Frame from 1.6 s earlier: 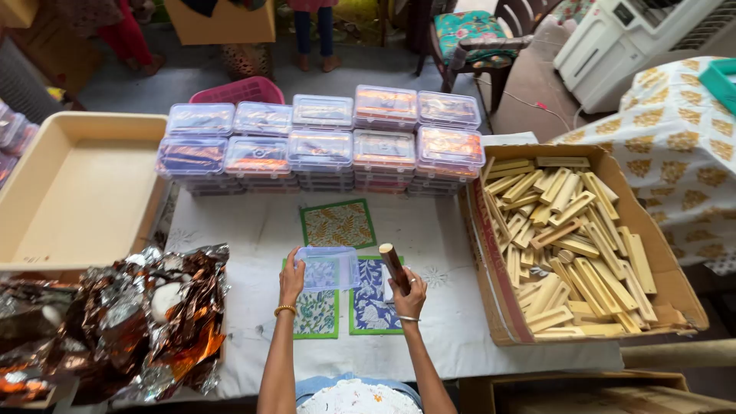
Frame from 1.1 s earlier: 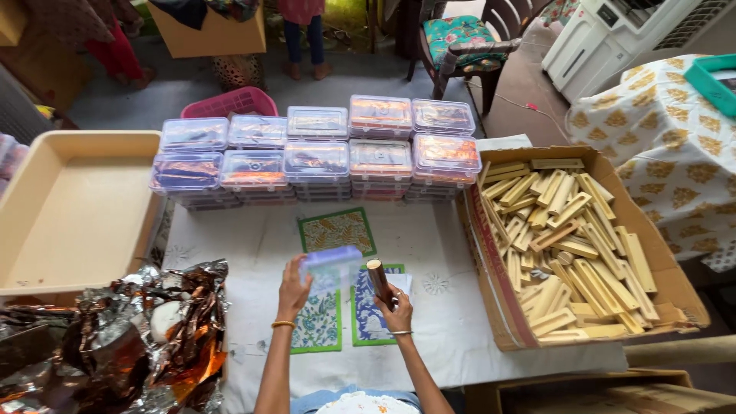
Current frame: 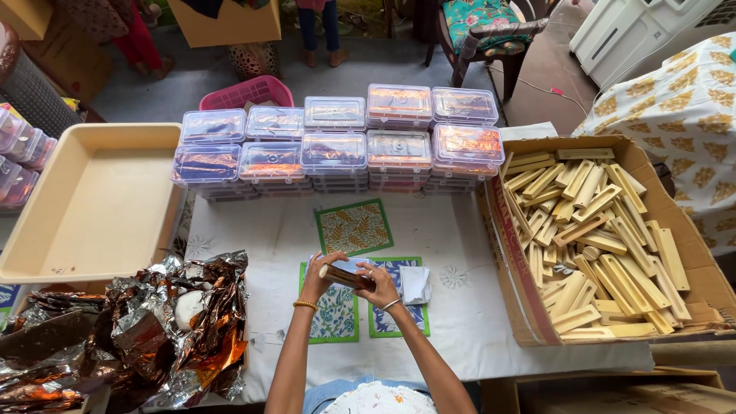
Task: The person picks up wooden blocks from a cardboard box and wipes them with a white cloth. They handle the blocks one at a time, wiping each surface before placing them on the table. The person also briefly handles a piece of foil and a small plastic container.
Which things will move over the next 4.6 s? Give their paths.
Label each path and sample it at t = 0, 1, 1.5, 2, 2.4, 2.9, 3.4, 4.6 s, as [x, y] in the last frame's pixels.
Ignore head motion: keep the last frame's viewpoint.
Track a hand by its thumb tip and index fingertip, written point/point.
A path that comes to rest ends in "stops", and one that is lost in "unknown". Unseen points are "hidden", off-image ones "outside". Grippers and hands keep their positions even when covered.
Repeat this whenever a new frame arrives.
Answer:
clear plastic hinged container: [343, 273] [338, 270] [353, 250] [362, 249] [365, 256] [360, 246] [359, 245] [354, 243]
copper foil-wrapped block: [350, 277] [386, 275] [351, 273] [350, 264] [350, 269] [350, 261] [349, 259] [358, 230]
left hand: [342, 272]/[346, 259] [312, 276]/[308, 273] [367, 297]/[331, 290] [338, 284]/[332, 254] [332, 294]/[336, 279] [346, 303]/[339, 287] [342, 305]/[342, 287] [354, 282]/[345, 275]
right hand: [354, 294]/[356, 276] [389, 294]/[392, 276] [362, 285]/[364, 267] [354, 281]/[362, 273] [358, 282]/[367, 274] [357, 273]/[360, 261] [358, 273]/[359, 260] [377, 305]/[383, 288]

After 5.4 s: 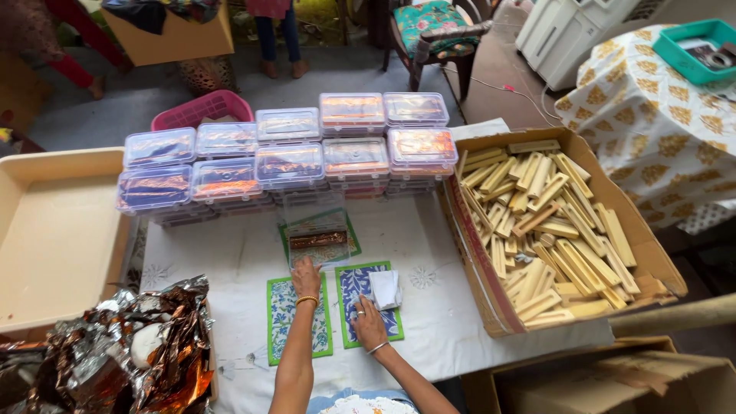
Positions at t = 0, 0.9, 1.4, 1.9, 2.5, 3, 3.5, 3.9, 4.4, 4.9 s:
white cloth: [385, 289] [385, 289] [385, 289] [385, 289] [385, 289] [385, 289] [385, 289] [385, 289] [381, 270] [335, 289]
pale grooved wooden block: hidden hidden hidden hidden hidden [499, 216] [352, 296] [336, 304] [333, 291] [330, 293]
pale grooved wooden block: hidden hidden hidden hidden hidden [524, 216] [370, 274] [405, 262] [395, 274] [395, 274]
left hand: [320, 263]/[308, 262] [345, 295]/[324, 280] [347, 301]/[330, 287] [347, 302]/[330, 287] [347, 303]/[331, 286] [347, 303]/[326, 287] [361, 319]/[348, 297] [334, 313]/[337, 308] [331, 302]/[328, 293] [315, 299]/[321, 294]
right hand: [352, 318]/[357, 300] [472, 232]/[501, 223] [497, 235]/[503, 224] [491, 247]/[485, 222] [495, 233]/[489, 217] [508, 215]/[502, 220] [360, 280]/[369, 277] [398, 272]/[415, 254] [385, 279]/[377, 269] [341, 299]/[328, 291]

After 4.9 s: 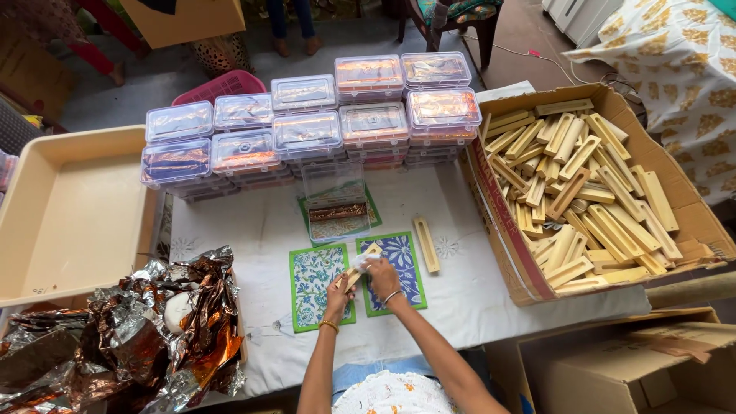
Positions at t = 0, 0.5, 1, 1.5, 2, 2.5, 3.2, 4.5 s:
white cloth: [366, 262] [349, 278] [363, 261] [368, 254] [368, 255] [351, 271] [352, 265] [384, 248]
left hand: [347, 272]/[352, 268] [335, 271]/[346, 274] [352, 280]/[346, 267] [343, 274]/[345, 269] [332, 272]/[344, 268] [332, 270]/[345, 269] [335, 268]/[351, 264] [327, 271]/[350, 266]
right hand: [372, 272]/[359, 264] [354, 287]/[346, 282] [366, 262]/[365, 261] [372, 265]/[363, 256] [376, 263]/[367, 258] [363, 275]/[352, 271] [358, 275]/[350, 259] [391, 271]/[371, 246]

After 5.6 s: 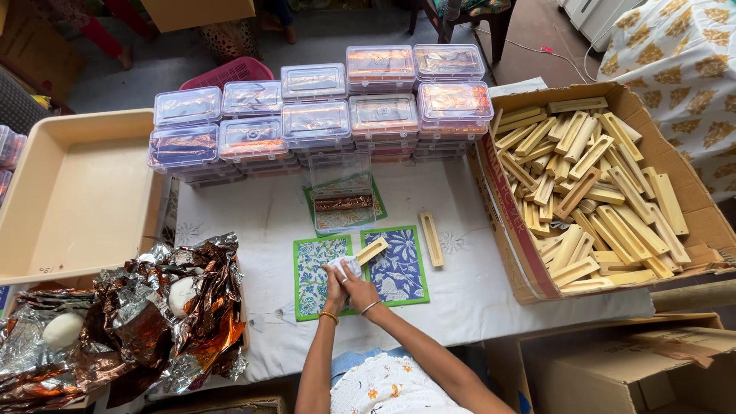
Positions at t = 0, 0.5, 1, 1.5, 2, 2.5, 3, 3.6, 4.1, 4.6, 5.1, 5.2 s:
white cloth: [344, 268] [389, 244] [362, 262] [349, 266] [389, 242] [362, 259] [364, 257] [344, 270] [381, 253] [345, 269] [384, 248] [378, 249]
left hand: [323, 263]/[347, 255] [324, 263]/[350, 257] [322, 264]/[350, 258] [319, 264]/[346, 257] [344, 263]/[347, 257] [353, 266]/[347, 259] [356, 272]/[352, 266] [346, 273]/[340, 254] [350, 272]/[350, 262] [348, 271]/[349, 263] [338, 257]/[352, 256] [339, 256]/[353, 256]
right hand: [352, 291]/[333, 266] [390, 267]/[379, 234] [372, 284]/[352, 259] [358, 283]/[344, 258] [395, 256]/[384, 234] [372, 272]/[357, 253] [369, 264]/[353, 251] [344, 276]/[340, 262] [376, 257]/[371, 246] [349, 273]/[334, 260] [383, 255]/[373, 241] [378, 256]/[369, 241]

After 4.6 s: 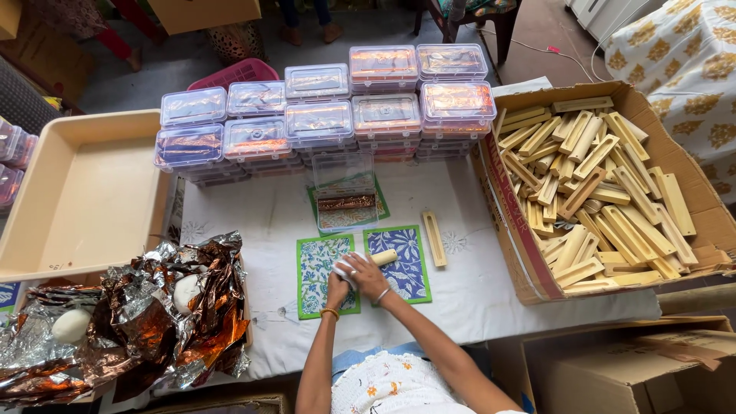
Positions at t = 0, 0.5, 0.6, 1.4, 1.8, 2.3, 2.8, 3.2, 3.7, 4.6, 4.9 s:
white cloth: [346, 271] [385, 251] [379, 252] [380, 245] [352, 262] [383, 243] [377, 246] [382, 250] stops
left hand: [349, 274]/[351, 266] [340, 260]/[354, 259] [341, 259]/[355, 259] [340, 260]/[356, 259] [330, 259]/[350, 258] [336, 258]/[353, 259] [342, 262]/[352, 258] [350, 266]/[353, 259] [355, 267]/[357, 259] [363, 275]/[364, 262] [353, 263]/[358, 260]
right hand: [350, 276]/[335, 262] [384, 258]/[374, 244] [379, 258]/[370, 244] [375, 250]/[372, 241] [345, 278]/[335, 264] [378, 263]/[366, 241] [369, 271]/[355, 251] [372, 267]/[361, 247] [372, 263]/[362, 247] [372, 264]/[367, 250] [383, 256]/[373, 242]

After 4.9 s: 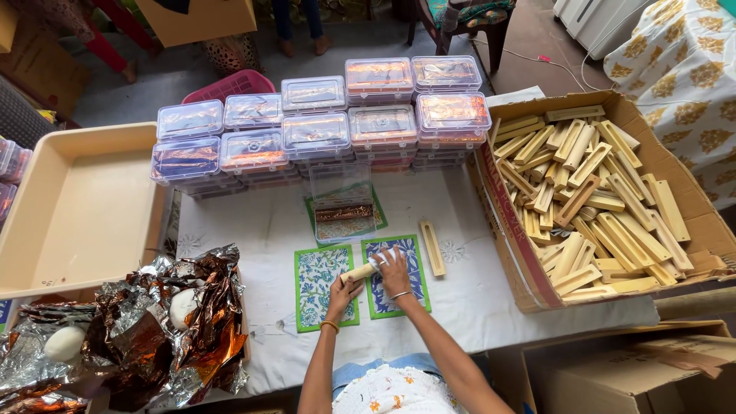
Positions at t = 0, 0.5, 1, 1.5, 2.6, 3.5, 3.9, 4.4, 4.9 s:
white cloth: [383, 259] [358, 275] [373, 271] [388, 270] [387, 263] [389, 246] [392, 250] [391, 248] [399, 255]
pale grooved wooden block: [362, 271] [372, 263] [357, 275] [369, 272] [373, 281] [374, 277] [379, 274] [376, 276] [367, 259]
left hand: [352, 274]/[357, 271] [343, 271]/[355, 272] [339, 271]/[347, 271] [355, 265]/[362, 267] [380, 282]/[377, 284] [376, 271]/[384, 278] [382, 277]/[378, 279] [378, 276]/[383, 282] [365, 269]/[368, 273]
right hand: [382, 267]/[372, 253] [359, 284]/[343, 268] [373, 281]/[359, 265] [383, 266]/[394, 259] [377, 264]/[388, 252] [383, 243]/[388, 233] [389, 239]/[391, 252] [388, 240]/[387, 244] [417, 241]/[399, 237]

